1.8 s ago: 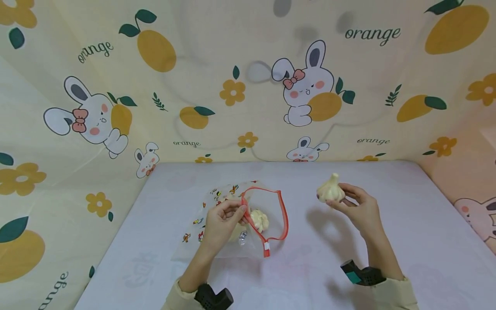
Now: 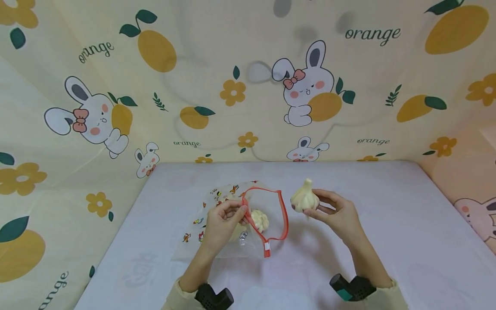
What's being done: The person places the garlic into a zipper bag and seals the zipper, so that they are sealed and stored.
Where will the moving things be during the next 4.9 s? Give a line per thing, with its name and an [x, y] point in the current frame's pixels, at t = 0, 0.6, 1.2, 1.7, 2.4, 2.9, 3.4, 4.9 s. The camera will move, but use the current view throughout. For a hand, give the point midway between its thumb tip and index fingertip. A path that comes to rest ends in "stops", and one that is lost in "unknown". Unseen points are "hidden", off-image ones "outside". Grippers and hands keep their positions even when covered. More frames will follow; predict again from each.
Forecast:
white garlic bulb: [305, 199] [293, 205] [282, 211] [272, 219] [265, 211] [261, 202] stops
right hand: [312, 200] [301, 206] [290, 214] [279, 220] [278, 220] [273, 216] [279, 216] [290, 235]

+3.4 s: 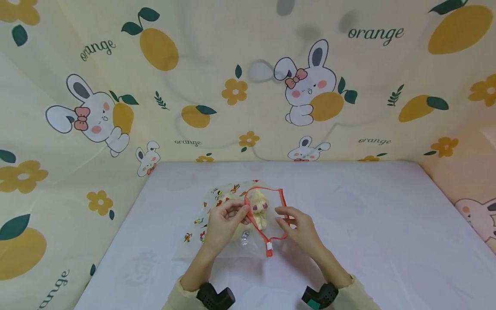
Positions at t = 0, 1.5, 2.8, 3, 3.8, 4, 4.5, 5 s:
clear cartoon-print bag with red zipper: [233, 221] [233, 221] [236, 224] [237, 224] [240, 229] [241, 230] [245, 229] [246, 216]
left hand: [255, 207] [256, 208] [268, 217] [270, 219] [285, 230] [289, 233] [293, 234] [292, 219]
right hand: [280, 215] [291, 234] [291, 231] [292, 231] [293, 229] [293, 228] [295, 226] [297, 217]

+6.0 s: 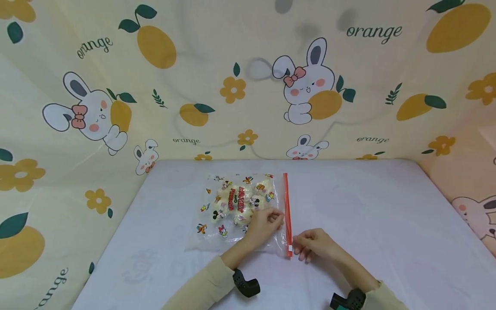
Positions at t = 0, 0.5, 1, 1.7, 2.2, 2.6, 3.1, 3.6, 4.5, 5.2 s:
left hand: [289, 216] [291, 239] [301, 268] [302, 255] [300, 251] [299, 253] [300, 253] [300, 253] stops

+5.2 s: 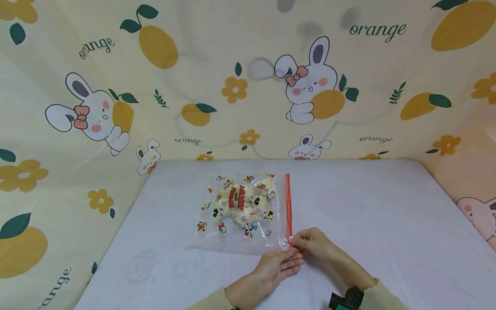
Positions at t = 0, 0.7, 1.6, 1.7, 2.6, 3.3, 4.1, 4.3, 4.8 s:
right hand: [294, 244] [294, 242] [293, 238] [293, 238] [292, 234] [291, 231] [291, 226] [291, 225] [291, 221]

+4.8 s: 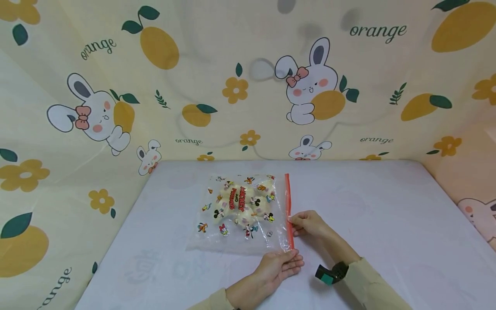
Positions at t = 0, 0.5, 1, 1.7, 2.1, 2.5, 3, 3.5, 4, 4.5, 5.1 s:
right hand: [291, 221] [291, 220] [291, 216] [291, 214] [291, 213] [291, 212] [291, 211] [291, 210] [291, 209] stops

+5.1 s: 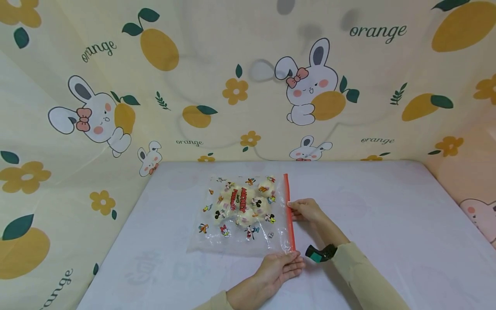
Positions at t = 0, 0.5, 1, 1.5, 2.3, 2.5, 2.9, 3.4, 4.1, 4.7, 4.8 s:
right hand: [291, 206] [291, 205] [291, 204] [291, 202] [291, 199] [291, 198] [291, 197] [291, 195] stops

